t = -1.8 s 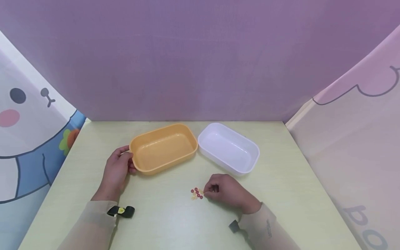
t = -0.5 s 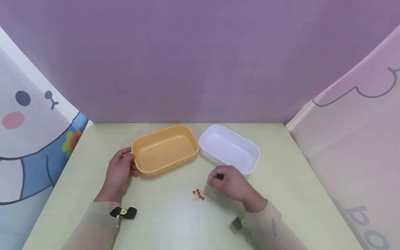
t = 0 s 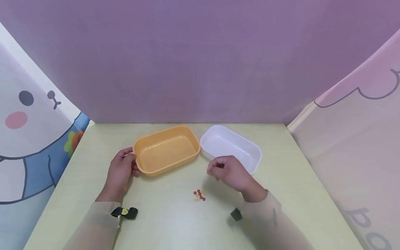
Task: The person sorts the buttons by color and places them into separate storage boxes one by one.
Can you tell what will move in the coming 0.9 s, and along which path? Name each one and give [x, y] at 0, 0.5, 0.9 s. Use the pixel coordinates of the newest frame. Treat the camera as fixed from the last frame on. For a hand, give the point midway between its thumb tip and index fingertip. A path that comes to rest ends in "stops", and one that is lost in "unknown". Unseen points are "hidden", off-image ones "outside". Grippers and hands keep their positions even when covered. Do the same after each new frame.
yellow button: [208, 173] [210, 160] [205, 152]
right hand: [207, 172] [210, 160] [205, 152]

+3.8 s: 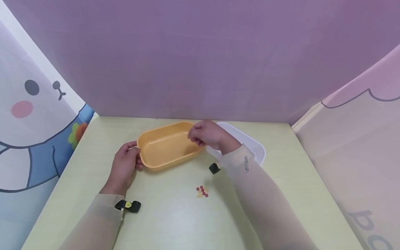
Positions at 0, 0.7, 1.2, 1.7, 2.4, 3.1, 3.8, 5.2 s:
right hand: [188, 138] [196, 153] [199, 167] [201, 175] [204, 184] [200, 187] [200, 189] [203, 188]

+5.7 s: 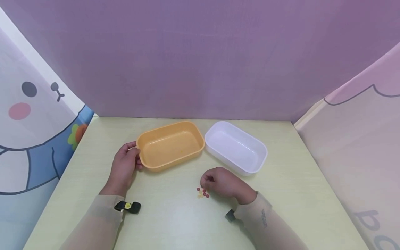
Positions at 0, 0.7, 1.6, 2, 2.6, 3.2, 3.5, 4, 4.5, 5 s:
red button: [202, 186] [203, 181] [210, 171] [217, 159] [227, 145] [234, 140] [235, 141] [231, 152] stops
right hand: [203, 186] [204, 178] [209, 171] [217, 158] [227, 144] [233, 140] [234, 140] [236, 141] [236, 143] [235, 144]

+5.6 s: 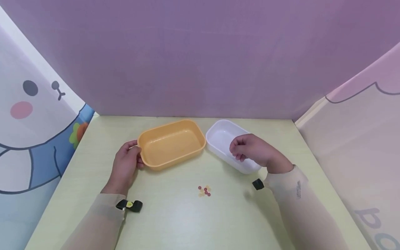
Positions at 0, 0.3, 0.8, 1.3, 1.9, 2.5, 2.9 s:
right hand: [232, 153] [227, 160] [217, 175] [211, 185] [209, 186] stops

